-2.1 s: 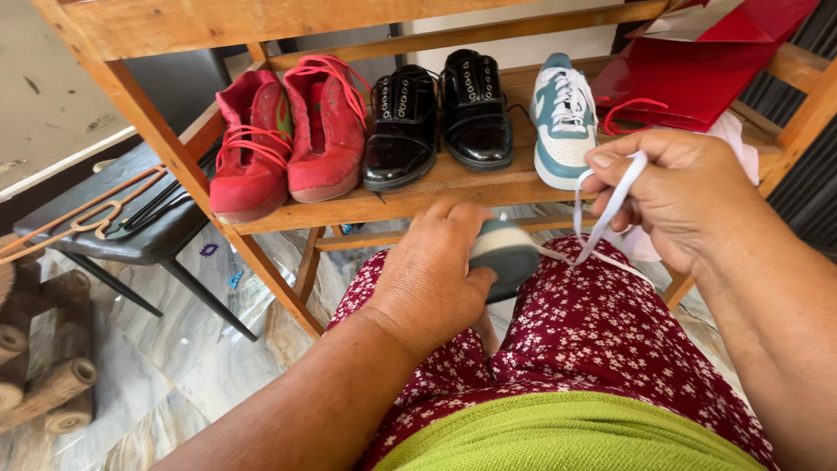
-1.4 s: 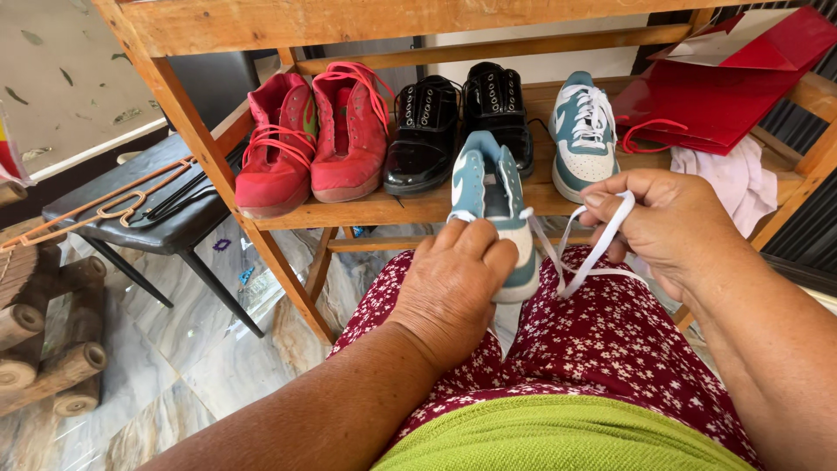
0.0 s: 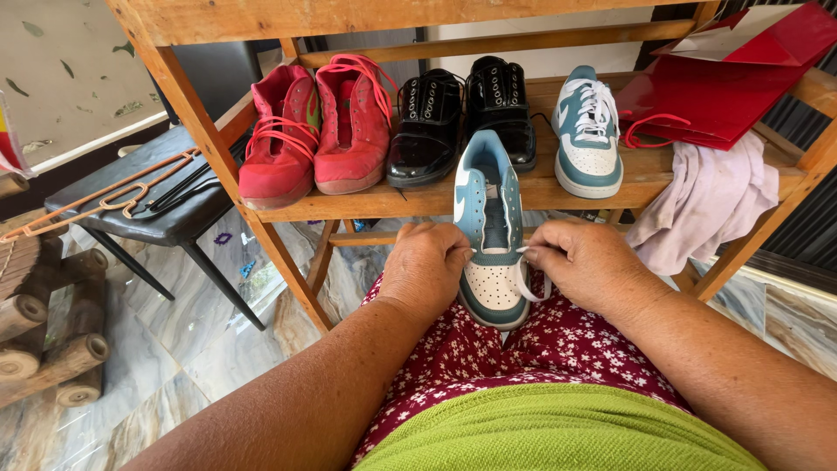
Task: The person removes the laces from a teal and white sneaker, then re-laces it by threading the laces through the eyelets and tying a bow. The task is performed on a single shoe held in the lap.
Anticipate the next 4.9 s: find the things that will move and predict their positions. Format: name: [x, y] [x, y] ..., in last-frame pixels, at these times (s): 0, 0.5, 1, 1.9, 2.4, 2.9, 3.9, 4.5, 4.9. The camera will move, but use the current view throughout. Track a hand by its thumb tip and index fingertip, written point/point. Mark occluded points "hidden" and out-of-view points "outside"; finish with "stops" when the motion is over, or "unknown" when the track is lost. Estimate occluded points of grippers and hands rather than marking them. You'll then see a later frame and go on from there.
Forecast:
white shoelace: [527, 272] [528, 271] [522, 272] [523, 281] [524, 281] [523, 279] [522, 256] [566, 245] [610, 232]
left hand: [468, 256]/[463, 251] [476, 249]/[477, 222] [494, 279]/[491, 238] [494, 281]/[488, 239] [496, 280]/[487, 240] [500, 289]/[486, 243] [499, 290]/[486, 241] [499, 293]/[483, 250] [496, 290]/[481, 249]
right hand: [530, 256]/[534, 258] [531, 254]/[546, 250] [531, 258]/[540, 252] [531, 257]/[538, 256] [519, 261]/[518, 253] [524, 259]/[533, 256] [521, 267]/[535, 265] [589, 244]/[593, 248] [664, 228]/[670, 229]

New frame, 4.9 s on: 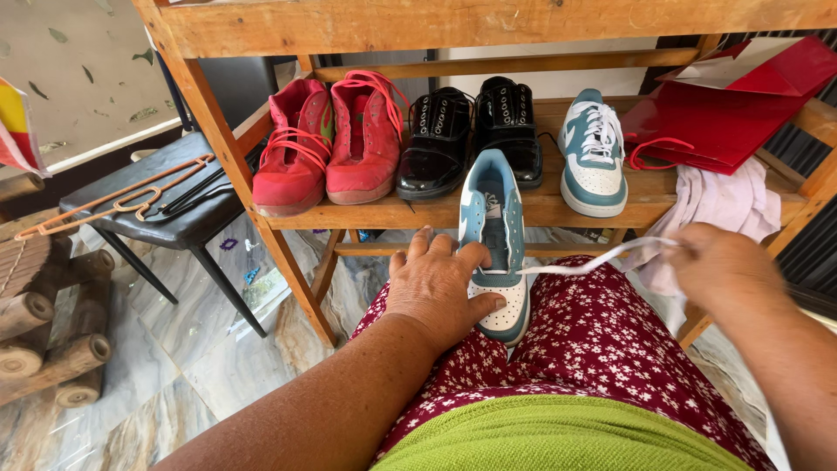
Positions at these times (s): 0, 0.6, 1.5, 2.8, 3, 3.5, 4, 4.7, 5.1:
white shoelace: [615, 254] [529, 271] [651, 212] [575, 272] [626, 248] [583, 281] [528, 295] [569, 270] [626, 267]
right hand: [668, 253]/[673, 254] [532, 276]/[536, 286] [719, 194]/[726, 188] [587, 253]/[587, 259] [657, 237]/[655, 242] [586, 259]/[585, 240] [524, 285]/[515, 266] [579, 256]/[574, 267] [650, 254]/[642, 269]

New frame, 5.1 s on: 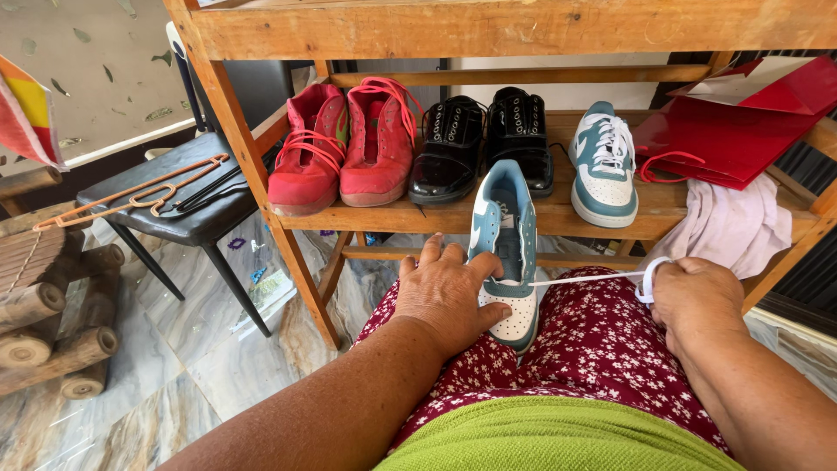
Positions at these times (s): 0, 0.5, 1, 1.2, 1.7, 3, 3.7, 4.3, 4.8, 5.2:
white shoelace: [634, 276] [541, 298] [533, 301] [534, 297] [535, 296] [537, 297] [542, 283] [509, 290] [501, 293] [513, 287]
left hand: [506, 318]/[497, 275] [505, 314]/[496, 270] [502, 285]/[505, 274] [488, 284]/[498, 273] [500, 275]/[498, 273] [492, 283]/[491, 273] [483, 262]/[475, 250] [485, 265]/[478, 253] [484, 259]/[478, 255] [488, 262]/[484, 239]
right hand: [659, 264]/[650, 279] [539, 288]/[535, 273] [533, 293]/[538, 285] [534, 284]/[541, 281] [537, 283]/[548, 282] [539, 286]/[545, 281] [552, 278]/[542, 263] [515, 284]/[507, 278] [510, 291]/[507, 285] [511, 292]/[497, 275]

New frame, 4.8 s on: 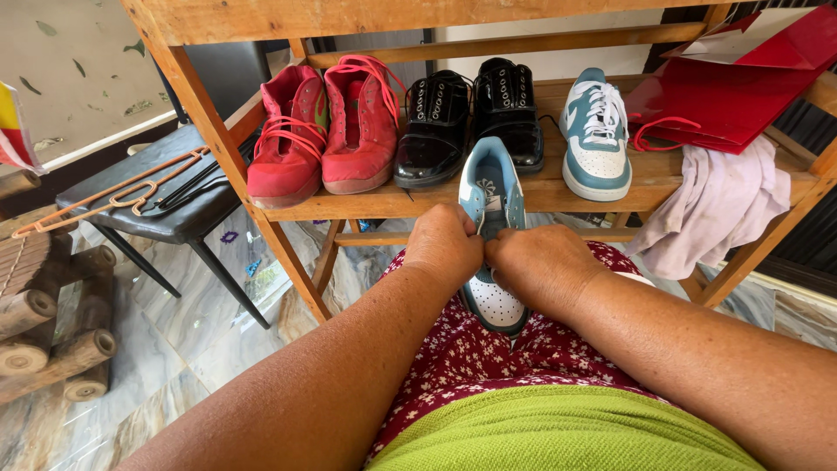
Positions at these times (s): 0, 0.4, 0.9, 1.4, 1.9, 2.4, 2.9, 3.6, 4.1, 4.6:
white shoelace: [494, 275] [506, 269] [499, 253] [491, 237] [539, 261] [528, 284] [535, 285] [534, 293] [568, 259] [532, 262]
left hand: [476, 242]/[470, 238] [480, 244]/[475, 221] [478, 246]/[465, 229] [479, 247]/[464, 230] [481, 245]/[461, 233] [483, 237]/[458, 212] [515, 224]/[489, 200] [505, 252]/[490, 249] [494, 262]/[492, 232] [472, 259]/[474, 230]
right hand: [504, 273]/[500, 266] [505, 273]/[490, 257] [508, 271]/[505, 272] [503, 268]/[501, 262] [537, 242]/[536, 242] [539, 277]/[543, 271] [532, 271]/[534, 283] [525, 284]/[519, 292] [568, 247]/[567, 252] [528, 263]/[528, 265]

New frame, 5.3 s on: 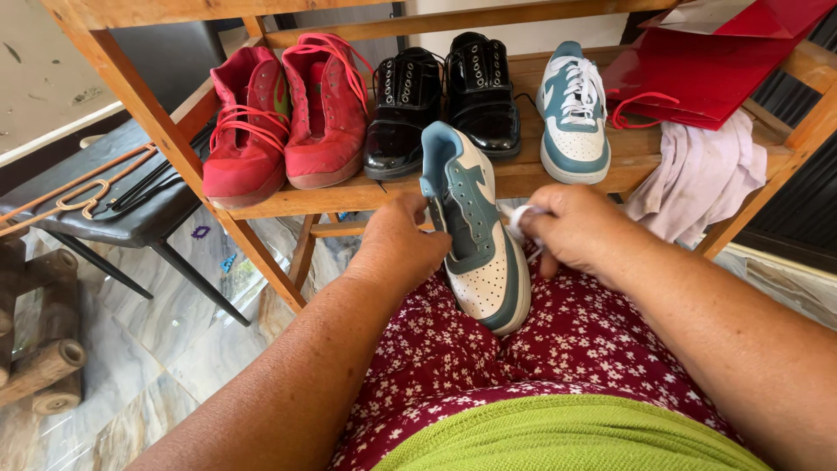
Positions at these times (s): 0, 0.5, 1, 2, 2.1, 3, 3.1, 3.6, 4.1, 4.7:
teal and white sneaker: [473, 229] [466, 254] [466, 254] [466, 254] [466, 254] [466, 254] [466, 254] [493, 238] [496, 240] [503, 245]
white shoelace: [519, 220] [547, 112] [553, 200] [479, 190] [472, 211] [438, 197] [446, 208] [517, 196] [480, 131] [456, 180]
left hand: [441, 241]/[423, 211] [620, 245]/[640, 213] [531, 131]/[517, 144] [498, 186]/[470, 126] [489, 187]/[461, 159] [318, 208]/[320, 196] [376, 211]/[377, 207] [491, 192]/[493, 172] [500, 212]/[469, 161] [434, 198]/[435, 202]
right hand: [520, 220]/[521, 230] [562, 44]/[548, 49] [587, 158]/[576, 124] [492, 170]/[495, 191] [482, 157]/[486, 180] [495, 182]/[497, 196] [496, 195]/[499, 206] [542, 211]/[537, 220] [499, 102]/[493, 105] [511, 160]/[511, 159]

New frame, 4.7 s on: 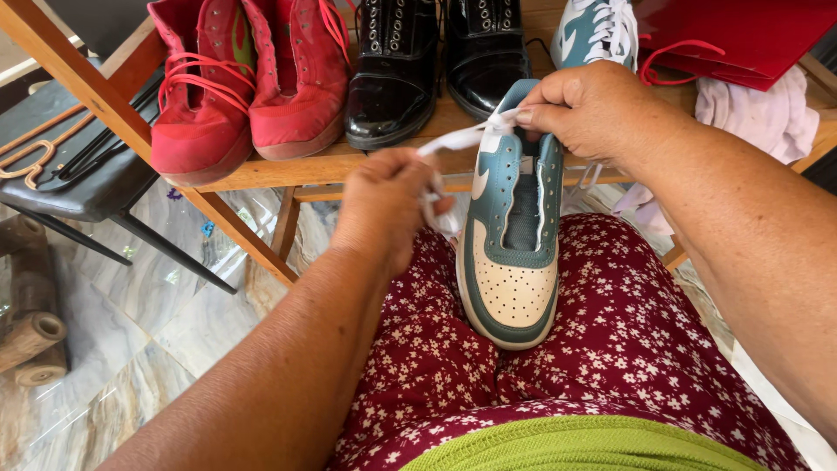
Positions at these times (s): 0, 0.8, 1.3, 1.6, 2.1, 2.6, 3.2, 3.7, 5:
teal and white sneaker: [513, 222] [516, 216] [561, 194] [587, 172] [626, 134] [597, 86] [605, 84] [569, 81] [569, 81]
teal and white sneaker: [595, 37] [595, 37] [595, 37] [646, 50] [739, 95] [784, 64] [803, 57] [490, 139] [449, 203]
white shoelace: [458, 144] [521, 118] [561, 80] [597, 59] [642, 37] [596, 187] [547, 28] stops
left hand: [432, 165]/[433, 169] [521, 234]/[503, 213] [562, 211]/[539, 193] [590, 194]/[560, 176] [628, 157]/[587, 154] [602, 78]/[568, 109] [598, 106]/[580, 113] [469, 142]/[472, 137] [479, 213]/[419, 164]
right hand: [522, 119]/[521, 118] [561, 117]/[552, 111] [634, 117]/[650, 120] [637, 122]/[626, 124] [742, 175]/[728, 173] [779, 164]/[779, 163] [823, 151]/[820, 143] [536, 229]/[529, 221] [506, 177]/[508, 159]

